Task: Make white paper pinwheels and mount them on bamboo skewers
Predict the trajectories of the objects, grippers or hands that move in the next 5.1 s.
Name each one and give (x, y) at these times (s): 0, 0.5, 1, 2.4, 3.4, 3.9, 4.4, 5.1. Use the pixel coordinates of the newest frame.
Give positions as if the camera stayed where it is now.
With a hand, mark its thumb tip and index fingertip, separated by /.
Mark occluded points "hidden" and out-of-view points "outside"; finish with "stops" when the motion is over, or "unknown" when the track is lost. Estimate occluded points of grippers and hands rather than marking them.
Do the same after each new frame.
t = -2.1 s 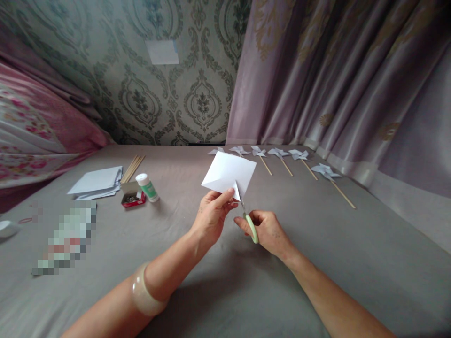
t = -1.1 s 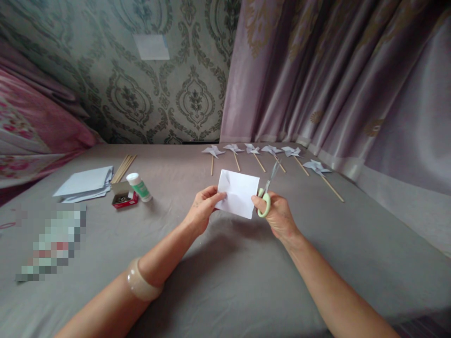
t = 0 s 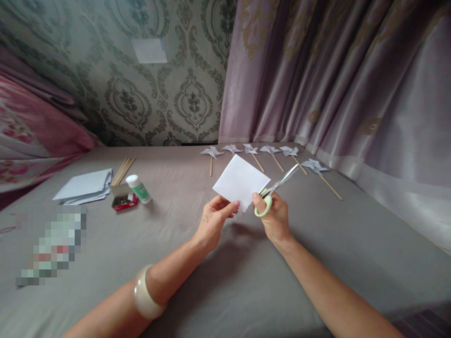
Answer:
white paper square: (241, 181) (215, 166) (218, 166) (218, 165) (221, 169) (221, 171) (220, 171) (215, 166)
green-handled scissors: (272, 192) (242, 211) (238, 215) (239, 214) (240, 212) (240, 211) (240, 211) (238, 215)
left hand: (241, 203)/(239, 203) (221, 185)/(217, 187) (224, 186)/(220, 186) (226, 186)/(221, 187) (230, 190)/(226, 189) (230, 190)/(227, 188) (230, 190)/(227, 189) (215, 184)/(212, 186)
right hand: (253, 193)/(258, 202) (231, 216)/(241, 223) (226, 224)/(242, 228) (227, 218)/(243, 228) (228, 218)/(245, 225) (228, 217)/(245, 226) (227, 218)/(246, 227) (228, 221)/(233, 223)

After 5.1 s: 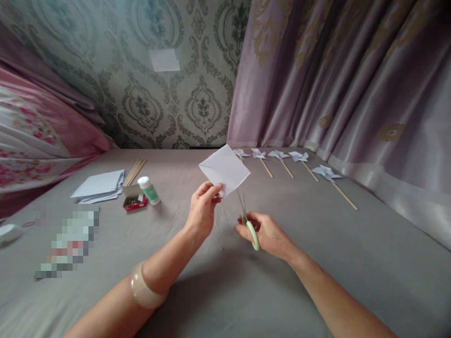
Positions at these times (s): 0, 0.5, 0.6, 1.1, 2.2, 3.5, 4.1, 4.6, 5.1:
white paper square: (225, 170) (241, 189) (243, 193) (245, 195) (233, 180) (230, 172) stops
green-handled scissors: (247, 221) (280, 193) (281, 193) (274, 198) (266, 203) (247, 221) stops
left hand: (224, 188)/(221, 190) (228, 197)/(226, 198) (229, 198)/(229, 197) (232, 199)/(232, 195) (236, 200)/(234, 202) (236, 195)/(232, 196) stops
right hand: (237, 226)/(241, 229) (265, 196)/(267, 207) (264, 197)/(269, 207) (258, 207)/(263, 207) (254, 204)/(257, 215) (235, 230)/(251, 236) (235, 229)/(250, 236) (235, 227)/(251, 235) (236, 225)/(252, 235)

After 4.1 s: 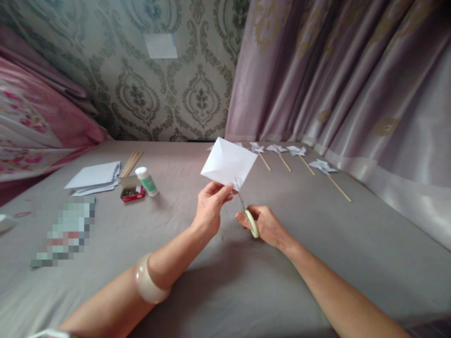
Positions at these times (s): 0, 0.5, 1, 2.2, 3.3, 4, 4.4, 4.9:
white paper square: (229, 162) (229, 163) (229, 163) (233, 168) (233, 169) (225, 187) (230, 203) (226, 205)
green-handled scissors: (245, 210) (247, 210) (247, 209) (247, 208) (248, 209) (283, 220) (313, 220) (311, 222)
left hand: (235, 185)/(231, 188) (235, 184)/(232, 187) (235, 185)/(232, 187) (241, 191)/(238, 189) (236, 185)/(234, 189) (226, 195)/(221, 197) (234, 212)/(233, 211) (170, 188)/(166, 189)
right hand: (233, 218)/(248, 225) (234, 216)/(249, 224) (235, 215)/(250, 224) (234, 214)/(251, 222) (235, 214)/(250, 224) (276, 230)/(301, 236) (304, 228)/(328, 238) (309, 228)/(322, 231)

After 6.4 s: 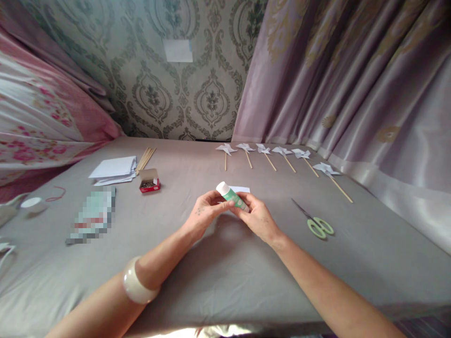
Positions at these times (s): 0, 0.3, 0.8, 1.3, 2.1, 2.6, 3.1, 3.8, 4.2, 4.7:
green and white glue stick: (233, 197) (258, 183) (247, 183) (239, 184) stops
left hand: (234, 204)/(231, 197) (235, 217)/(236, 207) (236, 217)/(235, 211) (237, 216)/(236, 210) (238, 215)/(239, 207) stops
right hand: (231, 205)/(235, 195) (257, 187)/(260, 183) (243, 182)/(247, 175) (234, 185)/(236, 178) (236, 191)/(238, 189) unknown

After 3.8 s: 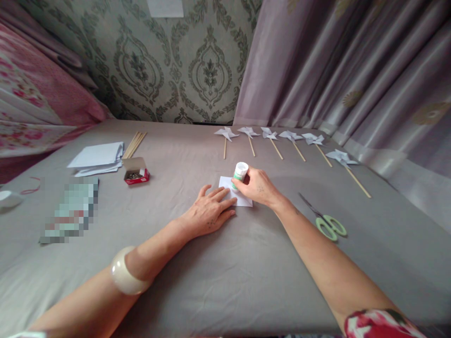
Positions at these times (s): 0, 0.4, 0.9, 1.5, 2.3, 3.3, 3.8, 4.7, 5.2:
green and white glue stick: (239, 176) (241, 176) (239, 177) (239, 176) (239, 178) (241, 177) (239, 178) (263, 143) (235, 142)
left hand: (235, 213)/(237, 202) (234, 213)/(237, 203) (234, 213)/(237, 203) (234, 213)/(237, 203) (234, 212)/(237, 202) (234, 212)/(237, 202) (233, 212)/(237, 202) (234, 199)/(234, 191) (248, 161)/(243, 148)
right hand: (234, 181)/(237, 181) (235, 181)/(238, 180) (234, 181)/(236, 180) (234, 182)/(235, 180) (234, 183)/(235, 181) (235, 184)/(235, 181) (235, 184)/(235, 181) (261, 142)/(259, 136) (255, 137)/(240, 151)

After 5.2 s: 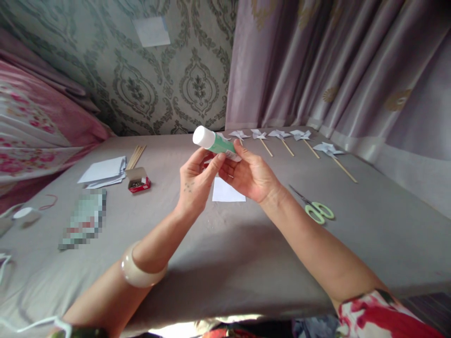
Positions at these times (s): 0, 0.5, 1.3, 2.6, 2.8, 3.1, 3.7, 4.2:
green and white glue stick: (216, 144) (202, 163) (154, 167) (150, 171) stops
left hand: (226, 157)/(223, 148) (212, 171)/(208, 168) (158, 172)/(157, 168) (157, 174)/(152, 175) (156, 175)/(151, 175) (155, 175)/(151, 176) (159, 174)/(152, 175) (160, 180)/(146, 180)
right hand: (233, 138)/(223, 151) (219, 174)/(220, 182) (235, 199)/(233, 199) (239, 203)/(238, 200) (236, 204)/(234, 204) (237, 203)/(238, 208) (237, 200)/(236, 205) (239, 199)/(236, 204)

